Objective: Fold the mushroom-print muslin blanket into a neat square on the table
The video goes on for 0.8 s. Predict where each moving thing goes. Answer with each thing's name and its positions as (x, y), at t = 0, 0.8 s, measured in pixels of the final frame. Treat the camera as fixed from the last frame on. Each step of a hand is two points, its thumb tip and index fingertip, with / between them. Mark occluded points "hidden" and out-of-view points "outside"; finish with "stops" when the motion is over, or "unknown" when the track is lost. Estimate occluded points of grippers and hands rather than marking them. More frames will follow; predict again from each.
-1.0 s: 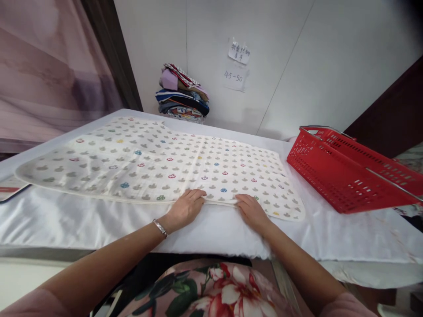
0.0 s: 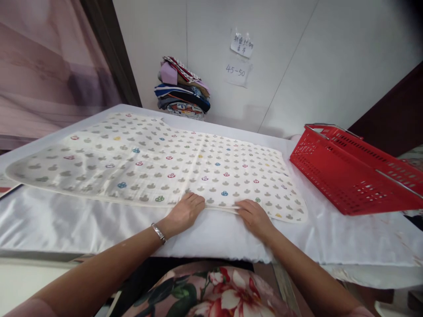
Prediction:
mushroom-print muslin blanket: (177, 166) (194, 170)

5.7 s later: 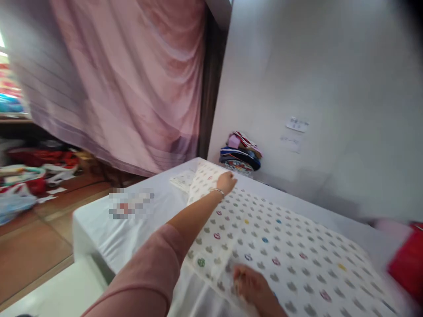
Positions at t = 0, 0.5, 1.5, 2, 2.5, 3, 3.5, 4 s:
mushroom-print muslin blanket: (268, 242) (284, 251) (303, 266) (300, 264) (284, 257) (300, 267) (306, 279) (302, 277)
left hand: (234, 183)/(232, 182) (310, 312)/(316, 306) (257, 290)/(266, 296) (241, 273)/(247, 269) unknown

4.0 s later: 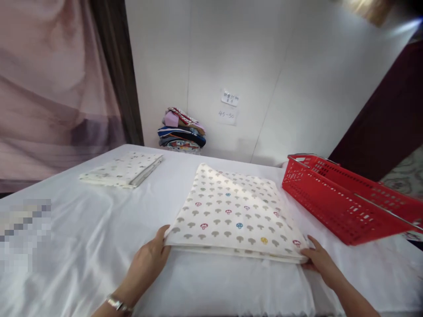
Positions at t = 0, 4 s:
mushroom-print muslin blanket: (235, 211) (210, 207)
left hand: (165, 244)/(168, 229) (159, 174)/(162, 175)

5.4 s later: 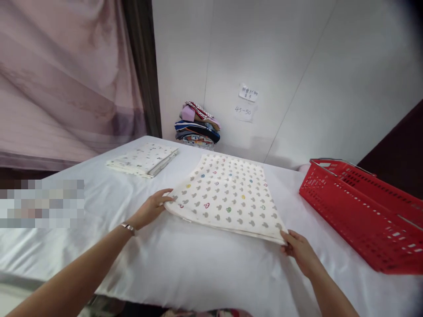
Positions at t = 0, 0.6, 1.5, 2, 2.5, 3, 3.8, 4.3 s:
mushroom-print muslin blanket: (228, 194) (228, 198) (227, 195) (227, 196) (227, 192) (227, 193) (223, 192) (220, 192)
left hand: (169, 203)/(175, 202) (176, 224)/(186, 211) (215, 225)/(217, 225) (214, 225)/(219, 226) (231, 229)/(231, 232) stops
right hand: (278, 232)/(279, 236) (276, 238)/(276, 231) (242, 236)/(238, 233) (245, 231)/(240, 233) (245, 230)/(239, 232) (244, 237)/(237, 234) (249, 236)/(242, 231) (280, 242)/(285, 252)

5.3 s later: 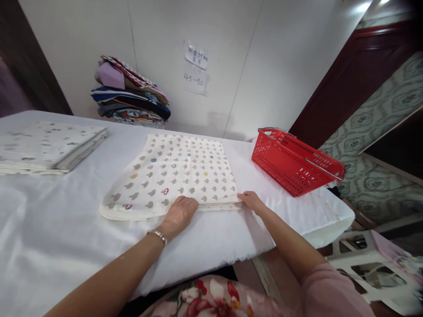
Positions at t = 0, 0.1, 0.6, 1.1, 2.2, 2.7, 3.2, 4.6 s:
mushroom-print muslin blanket: (177, 173) (178, 173) (177, 172) (177, 172) (178, 173) (178, 174) (179, 174) (187, 178)
left hand: (193, 206)/(195, 210) (193, 206)/(196, 210) (193, 207)/(196, 209) (193, 207)/(196, 210) (195, 210)/(197, 213) (205, 209)/(208, 210) (223, 210)/(222, 212) (208, 213)/(210, 211)
right hand: (238, 194)/(245, 199) (238, 195)/(245, 201) (237, 200)/(245, 204) (239, 198)/(247, 202) (241, 207)/(243, 207) (231, 207)/(229, 210) (231, 209)/(228, 209) (227, 214)/(220, 209)

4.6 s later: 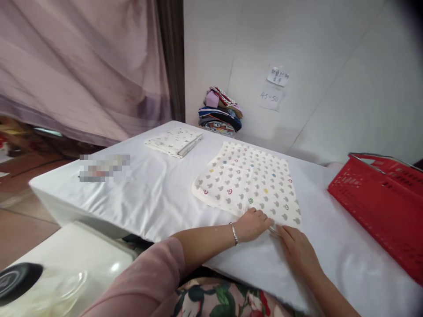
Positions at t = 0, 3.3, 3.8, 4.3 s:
left hand: (264, 225)/(266, 224) (221, 148)/(220, 151) (218, 149)/(216, 145) (230, 160)/(228, 154)

